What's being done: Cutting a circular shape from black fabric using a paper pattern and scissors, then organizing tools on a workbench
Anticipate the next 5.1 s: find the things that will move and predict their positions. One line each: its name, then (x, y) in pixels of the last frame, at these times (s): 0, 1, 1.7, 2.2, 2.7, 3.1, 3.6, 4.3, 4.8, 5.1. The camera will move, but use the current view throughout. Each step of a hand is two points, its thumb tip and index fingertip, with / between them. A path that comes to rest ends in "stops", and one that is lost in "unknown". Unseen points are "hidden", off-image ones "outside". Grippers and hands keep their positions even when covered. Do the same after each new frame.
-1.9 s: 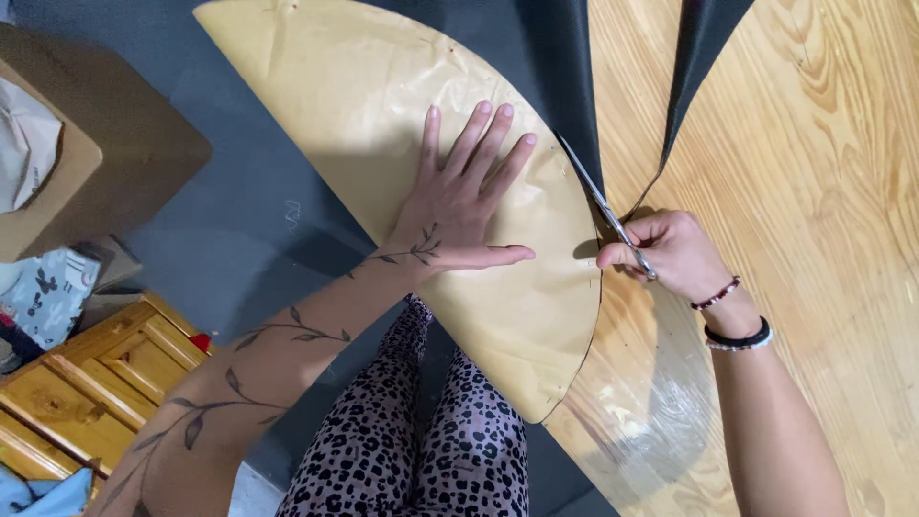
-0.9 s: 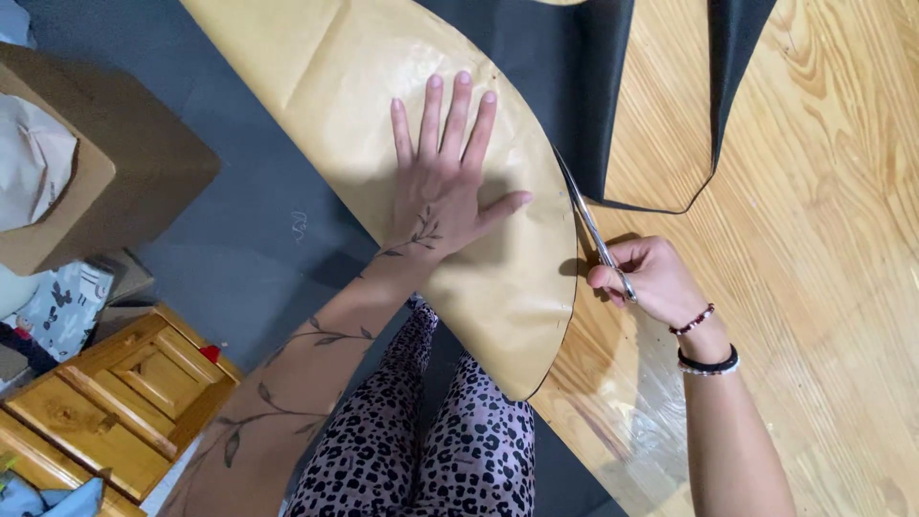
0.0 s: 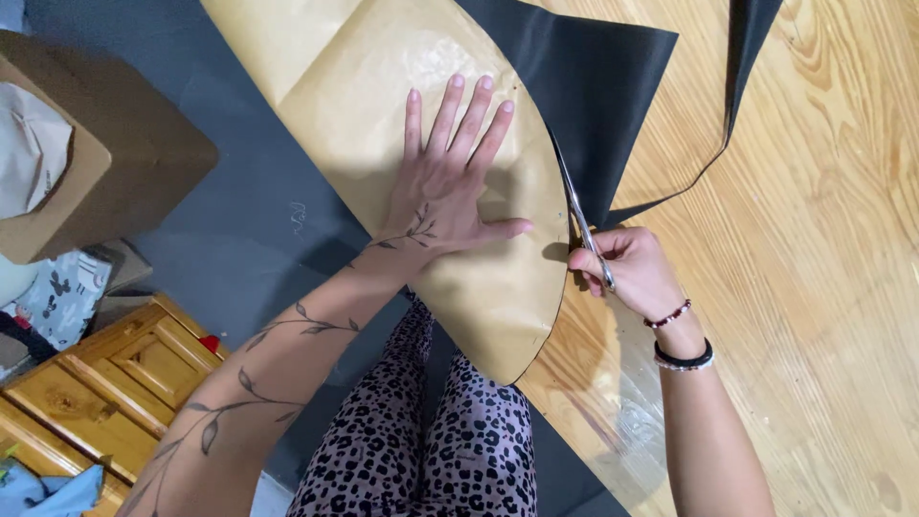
metal scissors: (582, 224) (567, 252) (567, 266) (574, 261) (572, 254) (566, 237) (559, 248) (552, 229) stops
semicircular brown paper pattern pinned to fabric: (385, 122) (394, 110) (388, 105) (385, 103) (382, 104) (370, 99) (350, 94) (333, 84) (348, 73) (354, 73)
left hand: (538, 229)/(510, 103) (526, 269)/(537, 151) (520, 293)/(550, 183) (518, 295)/(551, 183) (511, 300)/(549, 187) (497, 299)/(536, 186) (525, 135)/(479, 28) (519, 168)/(477, 38) (523, 190)/(511, 54) (526, 202)/(517, 59)
right hand: (560, 255)/(590, 282) (543, 281)/(556, 322) (541, 294)/(548, 333) (550, 292)/(559, 328) (548, 281)/(570, 321) (546, 265)/(568, 312) (535, 275)/(556, 313) (532, 264)/(552, 297) (525, 261)/(552, 304) (529, 260)/(543, 296)

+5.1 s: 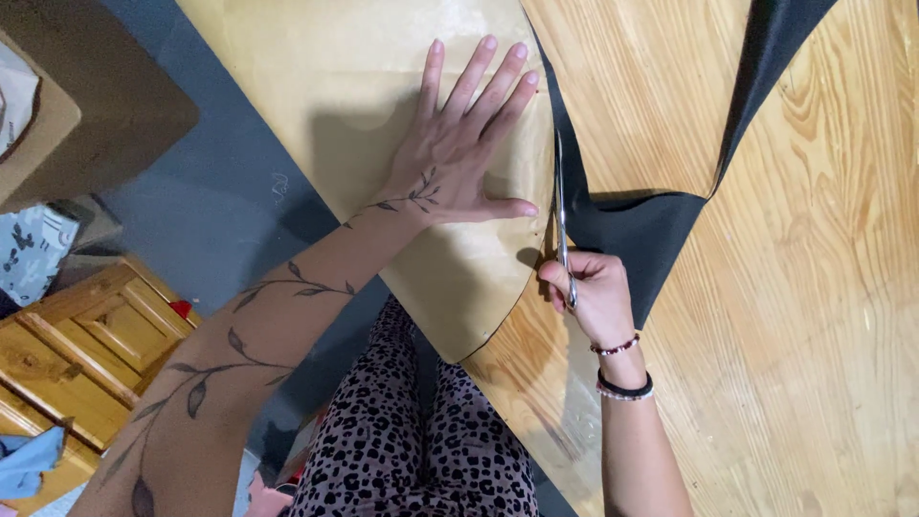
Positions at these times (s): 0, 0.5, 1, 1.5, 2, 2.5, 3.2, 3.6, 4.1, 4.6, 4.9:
metal scissors: (563, 233) (565, 238) (570, 238) (573, 229) (579, 227) (580, 213) (581, 202) (581, 200) (670, 205) (709, 385) (715, 444)
semicircular brown paper pattern pinned to fabric: (373, 86) (376, 88) (376, 87) (375, 86) (381, 89) (386, 92) (387, 96) (389, 101) (367, 102) (492, 268) (636, 434)
left hand: (544, 219)/(537, 73) (534, 234)/(545, 91) (539, 255)/(556, 116) (544, 274)/(557, 127) (542, 285)/(559, 140) (538, 292)/(563, 145) (538, 289)/(562, 141) (537, 289)/(561, 142) (518, 259)/(526, 129) (567, 334)/(595, 214) (637, 369)/(642, 272)
right hand: (537, 262)/(549, 295) (538, 265)/(553, 300) (543, 266)/(559, 301) (545, 262)/(563, 298) (552, 258)/(566, 295) (552, 240)/(575, 287) (552, 227)/(572, 265) (550, 227)/(574, 269) (631, 239)/(602, 281) (667, 406)/(670, 430) (681, 455)/(684, 470)

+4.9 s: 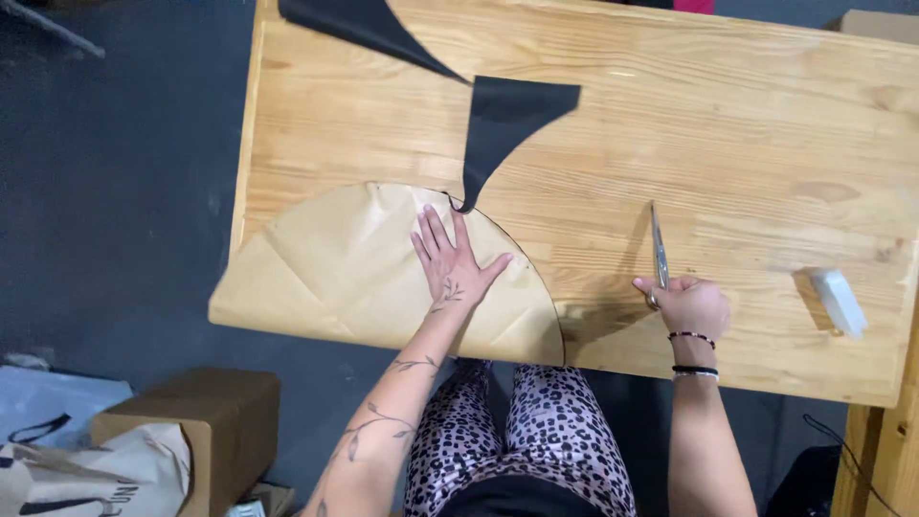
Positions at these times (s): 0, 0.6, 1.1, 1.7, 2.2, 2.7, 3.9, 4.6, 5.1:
metal scissors: (659, 258) (713, 223) (729, 231) stops
semicircular brown paper pattern pinned to fabric: (391, 276) (551, 283) (566, 312) (594, 437) outside outside outside hidden hidden
large black fabric sheet: (505, 118) (505, 118) (505, 118) (505, 118) (505, 118) (505, 118) (505, 118) (522, 103) (409, 31)
left hand: (512, 259)/(455, 210) (556, 207)/(500, 185) (533, 283)/(510, 246) (484, 349)/(471, 296) (592, 476)/(621, 472) outside (615, 475)/(621, 452) (512, 205)/(499, 186) (508, 376)/(495, 381)
right hand: (641, 286)/(662, 296) (724, 260)/(738, 247) (615, 290)/(627, 261) (646, 426)/(638, 407) outside outside outside (751, 381)/(749, 377) (736, 270)/(752, 252)

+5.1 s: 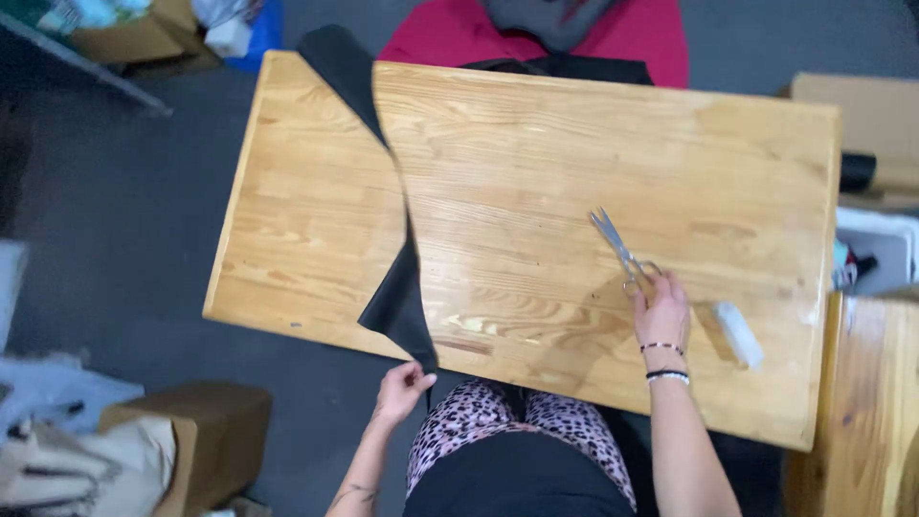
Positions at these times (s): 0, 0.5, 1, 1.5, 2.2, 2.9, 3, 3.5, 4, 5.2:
metal scissors: (623, 254) (616, 253) (617, 253) (620, 219) (610, 221) (638, 239) (645, 228) (608, 52) outside (627, 320)
large black fabric sheet: (352, 86) (374, 156) (366, 154) (369, 197) (367, 134) (376, 92) (387, 86) (378, 74) (414, 16) (445, 146)
left hand: (434, 378)/(423, 382) (380, 501)/outside (390, 288)/(352, 285) (369, 339)/(360, 342) outside (431, 132)/(422, 114) (427, 141)/(416, 115) (405, 112)/(406, 111) (378, 22)/(384, 16) (426, 286)/(417, 270)
right hand: (635, 290)/(648, 274) (633, 276)/(632, 264) (624, 282)/(635, 275) (604, 249)/(613, 254) (595, 243)/(604, 249) (607, 259)/(612, 268) (606, 249)/(613, 258) (563, 73)/(598, 79) outside (607, 345)/(620, 328)

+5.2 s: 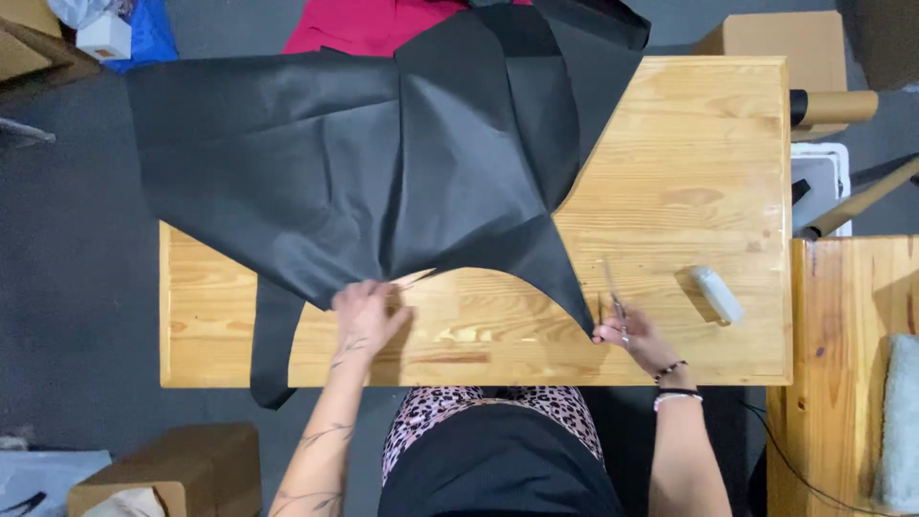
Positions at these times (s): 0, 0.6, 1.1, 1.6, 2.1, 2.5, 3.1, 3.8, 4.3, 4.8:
metal scissors: (617, 307) (649, 308) (673, 257) (591, 221) (579, 222) (564, 233) (538, 260) (519, 260) (283, 343) (251, 340)
large black fabric sheet: (402, 158) (417, 160) (420, 171) (448, 181) (456, 178) (456, 182) (424, 157) (424, 157) (364, 165) (356, 170)
black fabric offcut: hidden hidden hidden hidden hidden hidden (590, 301) (570, 320) (570, 320) (448, 371)
left hand: (410, 313)/(396, 296) (528, 274)/(548, 288) (562, 275)/(564, 276) (572, 281)/(576, 279) (572, 288)/(577, 286) (578, 278)/(584, 276) (592, 301)/(592, 299) (341, 283)/(281, 293) (286, 375)/(258, 383) (282, 330)/(251, 285)
right hand: (600, 333)/(609, 312) (595, 328)/(604, 315) (673, 287)/(681, 255) (608, 232)/(626, 212) (600, 242)/(616, 221) (585, 256)/(601, 234) (565, 271)/(581, 247) (548, 270)/(555, 267) (413, 322)/(425, 314) (379, 314)/(404, 300)

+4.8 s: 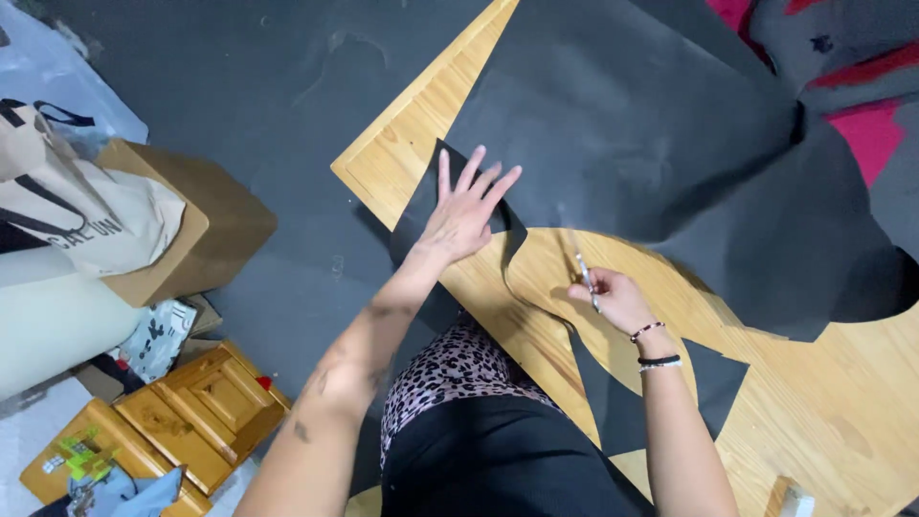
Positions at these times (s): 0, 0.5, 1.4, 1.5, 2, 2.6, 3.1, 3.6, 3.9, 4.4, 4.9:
metal scissors: (584, 273) (558, 304) (441, 266) (442, 267) (430, 260) (799, 372) outside outside stops
large black fabric sheet: (661, 158) (658, 152) (630, 156) (631, 156) (680, 143) stops
black fabric offcut: (620, 409) (621, 408) (422, 306) (422, 306) (417, 309) (548, 328) (670, 400) (671, 401) (736, 417) (845, 488) outside
left hand: (484, 227)/(513, 175) (437, 262)/(410, 276) (424, 284)/(421, 280) (422, 284)/(419, 280) (418, 297)/(414, 296) (596, 311)/(589, 305) (750, 381)/(729, 367) (742, 371)/(721, 371) (719, 398)/(707, 367) outside outside/(791, 505)
right hand: (563, 290)/(588, 297) (554, 334)/(582, 332) (469, 302)/(493, 304) (467, 302)/(490, 303) (446, 294)/(471, 293) (708, 365)/(722, 378) (744, 438)/(760, 447) (692, 391)/(712, 376) (810, 415)/(837, 409) outside outside

